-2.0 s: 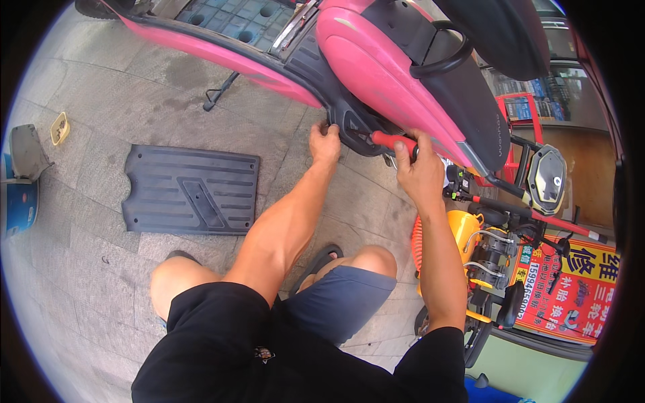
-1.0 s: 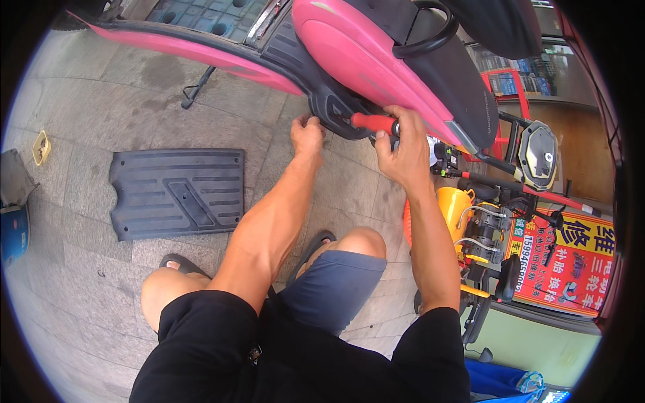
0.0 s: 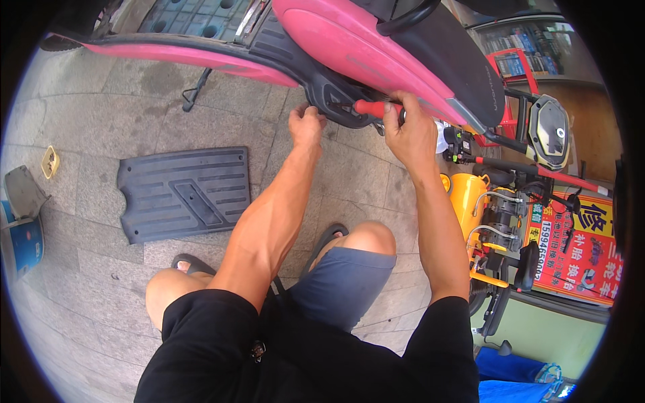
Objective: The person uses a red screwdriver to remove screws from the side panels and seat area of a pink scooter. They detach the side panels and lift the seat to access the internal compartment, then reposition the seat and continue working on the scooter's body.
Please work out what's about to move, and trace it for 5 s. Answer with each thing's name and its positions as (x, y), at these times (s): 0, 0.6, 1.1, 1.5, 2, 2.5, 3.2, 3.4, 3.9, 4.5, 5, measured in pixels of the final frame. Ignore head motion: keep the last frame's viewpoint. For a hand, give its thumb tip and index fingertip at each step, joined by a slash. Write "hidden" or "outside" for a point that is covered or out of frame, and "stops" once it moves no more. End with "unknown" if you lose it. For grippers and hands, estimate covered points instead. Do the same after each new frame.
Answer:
red-handled screwdriver: (368, 108) (256, 117) (178, 136) (153, 156) (251, 130) (380, 114) (367, 107) (361, 100) (355, 95) (367, 98) (379, 108)
left hand: (312, 108)/(307, 104) (310, 105)/(305, 98) (290, 123)/(288, 115) (190, 137)/(183, 122) (234, 143)/(236, 128) (320, 125)/(297, 113) (330, 111)/(311, 106) (329, 112)/(312, 107) (325, 113)/(314, 103) (299, 90)/(292, 83) (292, 77)/(283, 73)
right hand: (386, 111)/(394, 97) (373, 126)/(380, 98) (335, 108)/(335, 103) (313, 152)/(311, 144) (325, 161)/(326, 152) (397, 121)/(406, 114) (378, 118)/(388, 105) (371, 117)/(374, 93) (374, 110)/(368, 89) (369, 110)/(376, 91) (373, 115)/(377, 97)

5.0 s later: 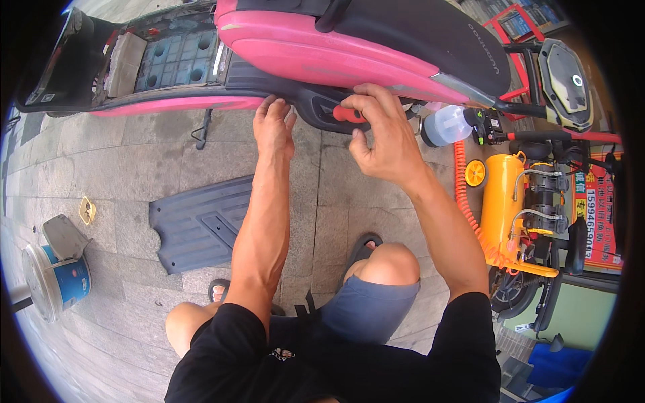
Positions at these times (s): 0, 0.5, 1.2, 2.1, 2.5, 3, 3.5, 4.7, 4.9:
red-handled screwdriver: (345, 114) (389, 150) (335, 212) stops
black scooter side panel with footrest: (296, 94) (296, 94) (296, 94) (294, 93) (295, 93) (297, 95) (303, 93) (312, 106) (307, 101)
left hand: (280, 99)/(274, 96) (271, 103)/(271, 98) (274, 111)/(264, 107) (251, 87)/(224, 78) (244, 77)/(226, 77) (238, 74)/(231, 76) (251, 74)/(242, 77) (246, 76)/(247, 68) (243, 74)/(247, 69)
right hand: (355, 120)/(352, 100) (411, 166)/(414, 153) (369, 120)/(375, 106) (333, 106)/(333, 83) (327, 95)/(329, 80) (323, 94)/(333, 83) (322, 85)/(326, 76) (342, 86)/(343, 88) (336, 87)/(339, 86)

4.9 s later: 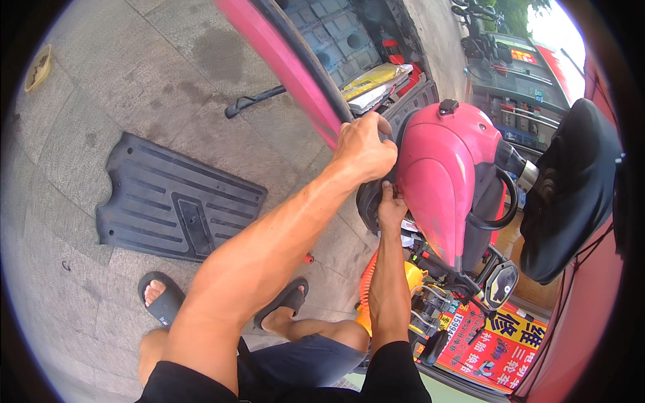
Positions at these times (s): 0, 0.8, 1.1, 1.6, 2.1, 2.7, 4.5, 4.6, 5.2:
black scooter side panel with footrest: (375, 186) (379, 159) (378, 164) (378, 163) (375, 169) (370, 169) (363, 165) (362, 164) (372, 176)
left hand: (385, 144)/(380, 132) (406, 118)/(397, 117) (408, 114)/(401, 117) (400, 113)/(392, 117) (401, 113)/(387, 128) (406, 115)/(387, 105) (354, 106)/(349, 99) (355, 106)/(350, 100) (358, 109)/(354, 104)
right hand: (386, 181)/(388, 181) (362, 173)/(392, 169) (369, 176)/(388, 175) (366, 176)/(391, 168) (383, 172)/(387, 166) (377, 169)/(383, 161) (373, 166)/(376, 159) (372, 165)/(375, 158) (349, 227)/(356, 217)

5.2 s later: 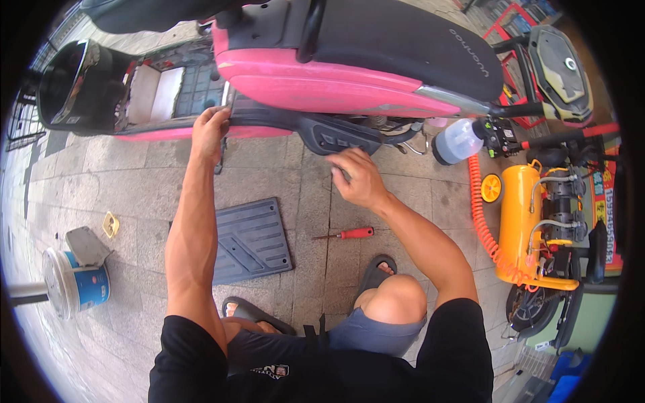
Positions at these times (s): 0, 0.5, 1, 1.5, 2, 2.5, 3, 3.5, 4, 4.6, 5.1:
red-handled screwdriver: (347, 235) (348, 234) (354, 234) (357, 233) (365, 235) (358, 219) (373, 238) (348, 269) (345, 266) (345, 264) (339, 253)
left hand: (226, 108)/(228, 107) (196, 125)/(197, 139) (199, 128)/(219, 125) (204, 128)/(216, 129) (207, 132)/(214, 134) (174, 114)/(161, 133) (251, 64)/(219, 47) (207, 78)/(194, 76) (363, 204)/(359, 193) (335, 174)/(338, 178) (350, 153)/(354, 152)
right hand: (335, 176)/(330, 163) (361, 242)/(358, 223) (370, 248)/(367, 227) (374, 241)/(373, 227) (377, 252)/(381, 238) (370, 238)/(378, 225) (387, 241)/(395, 229) (357, 242)/(362, 255) (391, 199)/(366, 195) (360, 271)/(353, 257) (353, 261)/(352, 248)

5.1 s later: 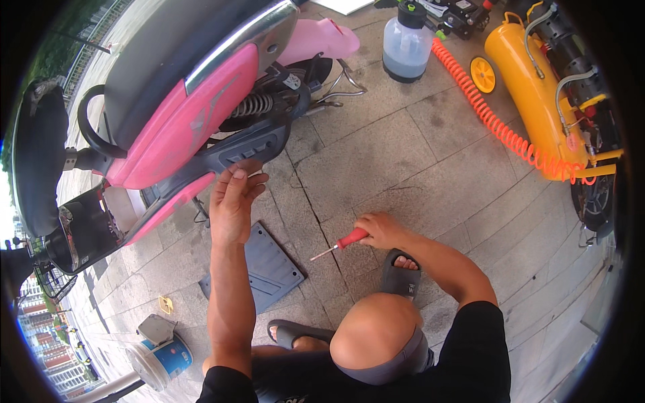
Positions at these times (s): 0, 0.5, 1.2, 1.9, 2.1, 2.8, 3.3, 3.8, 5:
red-handled screwdriver: (344, 242) (354, 155) (301, 138) (311, 121) (329, 120) (316, 142) (308, 131) (306, 124) (301, 129)
left hand: (239, 170)/(250, 162) (241, 112)/(256, 105) (274, 83)/(295, 80) (158, 121)/(163, 95) (153, 93)/(152, 70) (167, 109)/(166, 85) (167, 110)/(165, 89) (183, 112)/(177, 95) (162, 92)/(157, 75)
right hand: (364, 242)/(357, 230) (368, 197)/(368, 168) (348, 186)/(329, 159) (326, 185)/(332, 128) (350, 191)/(359, 129) (337, 208)/(360, 157) (312, 177)/(343, 130) (305, 172)/(326, 125) (312, 188)/(340, 155)

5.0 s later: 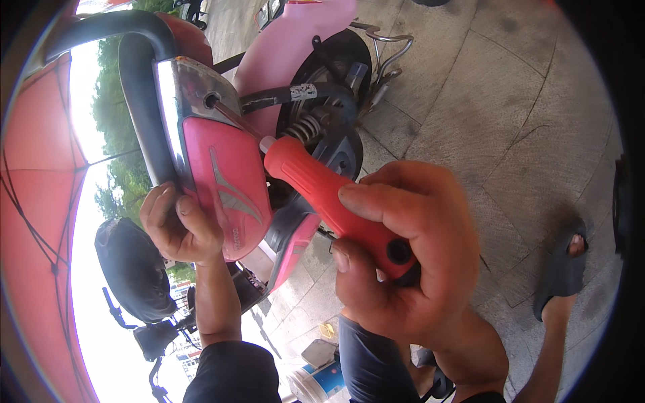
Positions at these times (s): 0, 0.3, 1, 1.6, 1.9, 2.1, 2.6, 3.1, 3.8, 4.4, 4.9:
red-handled screwdriver: (299, 169) (311, 173) (306, 156) (299, 153) (324, 138) (355, 128) (349, 125) (352, 125) (355, 127) (349, 126) (355, 111)
left hand: (180, 199)/(167, 189) (172, 204)/(164, 192) (175, 204)/(165, 194) (198, 192)/(185, 186) (308, 155)/(351, 140) (337, 131)/(360, 126) (365, 126)/(386, 140) (362, 120)/(385, 131) (329, 104)/(366, 125) (350, 121)/(379, 123) (340, 159)/(381, 152)
right hand: (338, 253)/(346, 193) (336, 262)/(351, 205) (337, 224)/(344, 166) (343, 211)/(328, 152) (402, 174)/(415, 120) (451, 154)/(425, 148) (437, 163)/(414, 163) (431, 164)/(410, 156) (429, 169)/(421, 147) (436, 174)/(436, 142) (450, 156)/(426, 140)

